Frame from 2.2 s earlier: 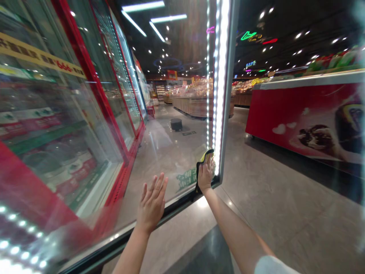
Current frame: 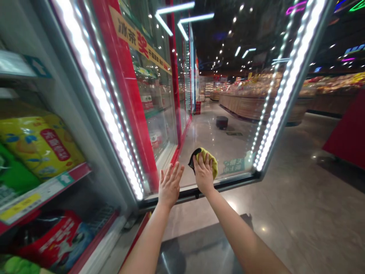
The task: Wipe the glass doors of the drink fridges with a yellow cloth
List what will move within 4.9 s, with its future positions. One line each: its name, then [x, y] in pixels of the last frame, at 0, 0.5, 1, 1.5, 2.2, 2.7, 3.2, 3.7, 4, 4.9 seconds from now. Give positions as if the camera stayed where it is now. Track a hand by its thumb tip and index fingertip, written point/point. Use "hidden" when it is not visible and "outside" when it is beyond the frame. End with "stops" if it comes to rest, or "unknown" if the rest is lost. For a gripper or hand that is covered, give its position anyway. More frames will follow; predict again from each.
yellow cloth with black trim: [204, 162] [196, 163] [192, 176] [183, 183] [164, 183] [186, 190] [213, 180] [164, 184] [174, 194] [227, 159]
red-framed glass fridge door: [191, 103] [194, 105] [203, 110] [200, 116] [198, 126] [204, 125] [211, 120] [206, 122] [207, 121] [208, 108]
left hand: [176, 182]/[183, 167] [164, 188]/[174, 173] [151, 199]/[163, 182] [138, 211]/[149, 191] [121, 216]/[122, 199] [139, 211]/[143, 194] [154, 199]/[155, 184] [133, 207]/[134, 190] [140, 208]/[145, 191] [189, 171]/[194, 157]
right hand: [199, 168]/[195, 156] [189, 169]/[185, 157] [184, 181]/[176, 174] [174, 187]/[161, 180] [154, 189]/[140, 182] [179, 198]/[164, 196] [200, 182]/[191, 174] [152, 193]/[140, 185] [162, 206]/[151, 205] [213, 163]/[208, 153]

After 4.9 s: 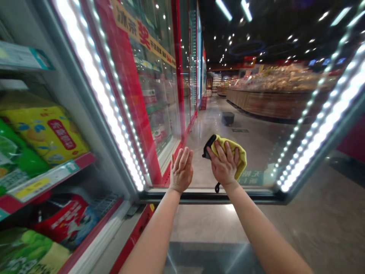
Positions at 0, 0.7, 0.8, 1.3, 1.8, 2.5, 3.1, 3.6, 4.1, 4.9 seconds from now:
yellow cloth with black trim: [226, 156] [240, 163] [244, 170] [253, 165] [250, 160] [257, 169] [256, 176] [224, 181] [241, 178] [222, 185]
red-framed glass fridge door: [208, 103] [203, 103] [204, 104] [200, 104] [201, 104] [208, 104] [212, 106] [207, 104] [205, 101] [200, 109]
left hand: [188, 166]/[192, 153] [197, 176]/[203, 166] [198, 180]/[205, 170] [202, 182]/[208, 172] [210, 181]/[219, 171] [221, 180]/[233, 170] [222, 180]/[234, 170] [207, 180]/[219, 169] [204, 179]/[217, 168] [175, 179]/[185, 169]
right hand: [212, 160]/[207, 149] [227, 168]/[222, 160] [231, 174]/[227, 166] [240, 169]/[235, 160] [238, 165]/[237, 154] [259, 164]/[268, 158] [264, 173]/[277, 168] [229, 169]/[241, 162] [247, 164]/[252, 157] [218, 191]/[209, 182]

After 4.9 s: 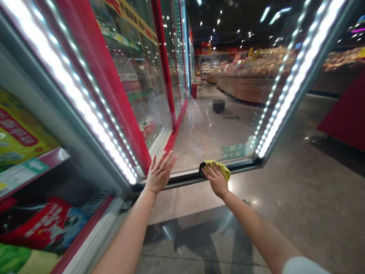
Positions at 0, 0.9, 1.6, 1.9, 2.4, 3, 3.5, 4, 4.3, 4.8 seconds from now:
yellow cloth with black trim: [216, 170] [165, 190] [193, 180] [217, 175] [248, 170] [276, 172] [286, 151] [305, 115] [296, 141] [287, 177]
red-framed glass fridge door: [188, 91] [195, 103] [197, 96] [193, 91] [194, 90] [196, 91] [195, 85] [205, 78] [214, 73] [221, 78]
left hand: [167, 168]/[177, 157] [145, 174]/[150, 163] [159, 173]/[162, 162] [188, 172]/[197, 161] [212, 174]/[224, 169] [221, 177]/[232, 174] [228, 174]/[239, 172] [249, 170]/[264, 164] [268, 166]/[282, 155] [267, 169]/[283, 157]
right hand: [211, 176]/[202, 169] [149, 200]/[135, 199] [184, 189]/[173, 188] [209, 183]/[198, 182] [238, 177]/[229, 175] [262, 174]/[252, 171] [274, 157]/[264, 147] [292, 127]/[299, 113] [295, 138]/[293, 130] [286, 160]/[285, 153]

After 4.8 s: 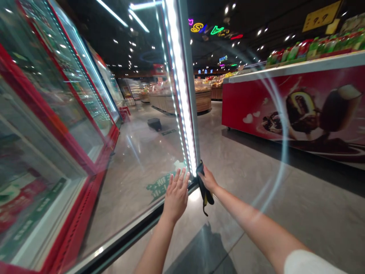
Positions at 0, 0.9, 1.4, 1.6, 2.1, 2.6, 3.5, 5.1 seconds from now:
yellow cloth with black trim: [204, 185] [185, 153] [185, 162] [188, 164] [186, 180] [223, 149] [238, 93] [251, 63]
red-framed glass fridge door: [100, 126] [64, 116] [48, 125] [47, 122] [52, 132] [73, 111] hidden hidden
left hand: [184, 189]/[190, 174] [163, 188]/[165, 172] [160, 192]/[158, 177] [161, 193]/[157, 177] [157, 196]/[158, 181] [189, 177]/[198, 156] [219, 71]/[240, 15] [229, 84]/[240, 30]
right hand: [198, 170]/[197, 164] [176, 159]/[166, 149] [175, 171]/[170, 157] [180, 174]/[171, 161] [175, 187]/[167, 187] [226, 127]/[228, 117] [232, 68]/[211, 65] [251, 33]/[223, 29]

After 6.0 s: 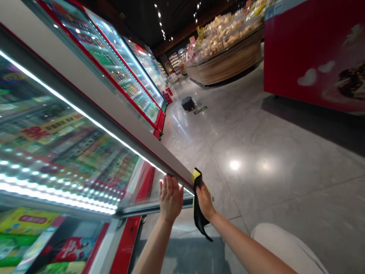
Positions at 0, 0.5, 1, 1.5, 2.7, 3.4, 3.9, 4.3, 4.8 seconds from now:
yellow cloth with black trim: [199, 199] [151, 179] hidden hidden hidden hidden hidden hidden hidden
red-framed glass fridge door: [86, 145] [25, 116] [0, 137] outside outside outside stops
left hand: [181, 186]/[174, 177] [121, 160]/[61, 137] unknown
right hand: [196, 185]/[193, 177] [131, 151]/[125, 141] unknown

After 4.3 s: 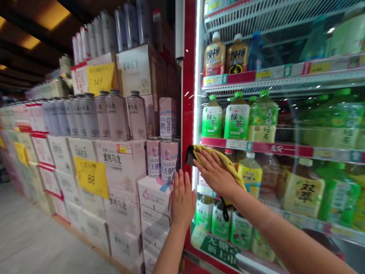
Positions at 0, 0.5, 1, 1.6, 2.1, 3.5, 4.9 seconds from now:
yellow cloth with black trim: [218, 167] [204, 188] [204, 222] [210, 251] [214, 260] outside outside
left hand: [192, 188]/[188, 172] [177, 209]/[177, 197] [176, 222]/[175, 210] [177, 259]/[180, 244] outside/[188, 259] [213, 261]/[222, 245] [245, 272]/[260, 263]
right hand: [207, 171]/[194, 160] [197, 194]/[185, 185] [196, 228]/[186, 220] [200, 256]/[189, 249] [202, 263]/[190, 253] outside/[233, 266] outside

